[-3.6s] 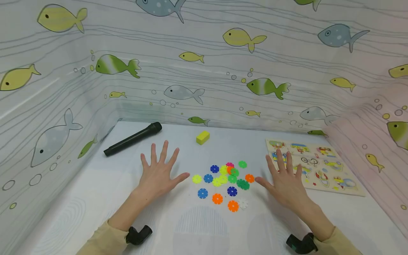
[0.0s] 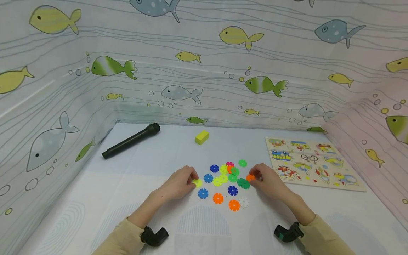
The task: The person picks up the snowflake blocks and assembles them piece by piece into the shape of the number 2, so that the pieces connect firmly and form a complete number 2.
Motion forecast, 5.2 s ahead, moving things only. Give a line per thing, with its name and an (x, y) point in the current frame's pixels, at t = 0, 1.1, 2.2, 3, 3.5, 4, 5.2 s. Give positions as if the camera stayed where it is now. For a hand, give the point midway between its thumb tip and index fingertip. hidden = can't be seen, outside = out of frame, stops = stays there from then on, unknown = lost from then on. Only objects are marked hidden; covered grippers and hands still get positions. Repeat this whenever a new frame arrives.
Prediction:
yellow snowflake block: (198, 183) (198, 176) (206, 165) (208, 168) stops
orange snowflake block: (251, 178) (243, 166) (221, 167) (219, 170) stops
left hand: (192, 183) (195, 174) (201, 166) (204, 168) (204, 169) (204, 169) (206, 171)
right hand: (247, 178) (239, 170) (219, 169) (215, 173) (215, 171) (213, 172) (213, 175)

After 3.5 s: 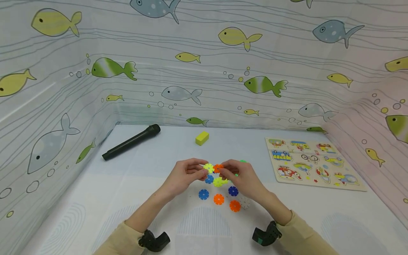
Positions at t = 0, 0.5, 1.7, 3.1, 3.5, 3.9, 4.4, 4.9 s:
orange snowflake block: (218, 169) (217, 168) (216, 169) (213, 165) stops
right hand: (215, 171) (213, 172) (213, 175) (232, 160) (244, 154) (243, 162) (239, 165) (240, 168)

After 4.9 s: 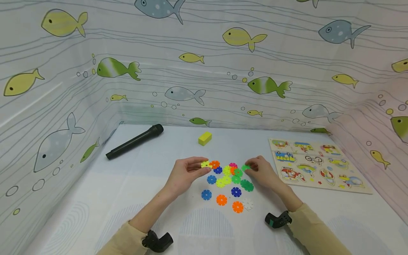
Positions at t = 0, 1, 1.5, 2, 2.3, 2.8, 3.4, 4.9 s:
light green snowflake block: (246, 167) (245, 163) (234, 160) (229, 163) (228, 165) (226, 166) stops
right hand: (243, 169) (240, 164) (230, 161) (225, 164) (224, 165) (223, 165) stops

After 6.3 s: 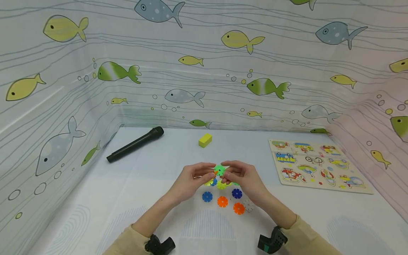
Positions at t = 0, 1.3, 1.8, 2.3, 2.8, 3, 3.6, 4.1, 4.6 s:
yellow snowflake block: (209, 182) (200, 174) stops
green snowflake block: hidden (238, 174) (238, 174) (239, 174) (239, 176) (239, 176) (231, 166) (228, 169) (227, 169)
right hand: (220, 170) (239, 168) (237, 175) (236, 175) (236, 177) (235, 177) (228, 169) (224, 172) (224, 172)

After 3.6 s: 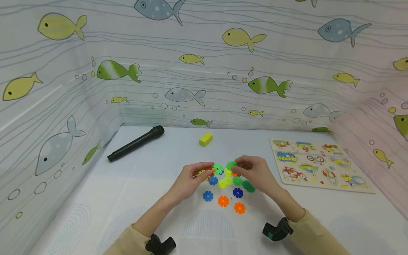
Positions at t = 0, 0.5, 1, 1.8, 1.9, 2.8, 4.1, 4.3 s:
yellow snowflake block: (201, 174) (202, 173) (202, 173) (203, 174) (203, 175) (205, 181) stops
green snowflake block: (231, 166) (228, 168) (228, 168) (227, 169) (227, 169) (227, 172) (223, 166) (222, 165)
left hand: (209, 169) (208, 169) (209, 170) (211, 172) (212, 173) (213, 176) (209, 172) (209, 172)

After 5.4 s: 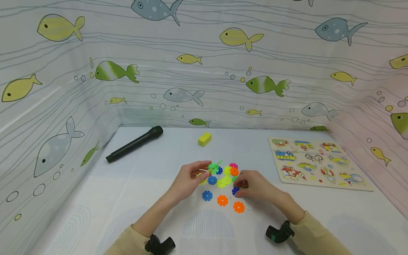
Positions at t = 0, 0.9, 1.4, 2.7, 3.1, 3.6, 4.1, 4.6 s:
green snowflake block: (219, 163) (219, 163) (220, 163) (221, 166) (221, 166) (221, 167) (221, 169) (222, 174)
dark blue snowflake block: (236, 191) (235, 186) (230, 169) (230, 165) (230, 165) (230, 165) (229, 167) (229, 172)
right hand: (230, 193) (230, 189) (226, 170) (229, 164) (229, 165) (229, 165) (228, 166) (226, 169)

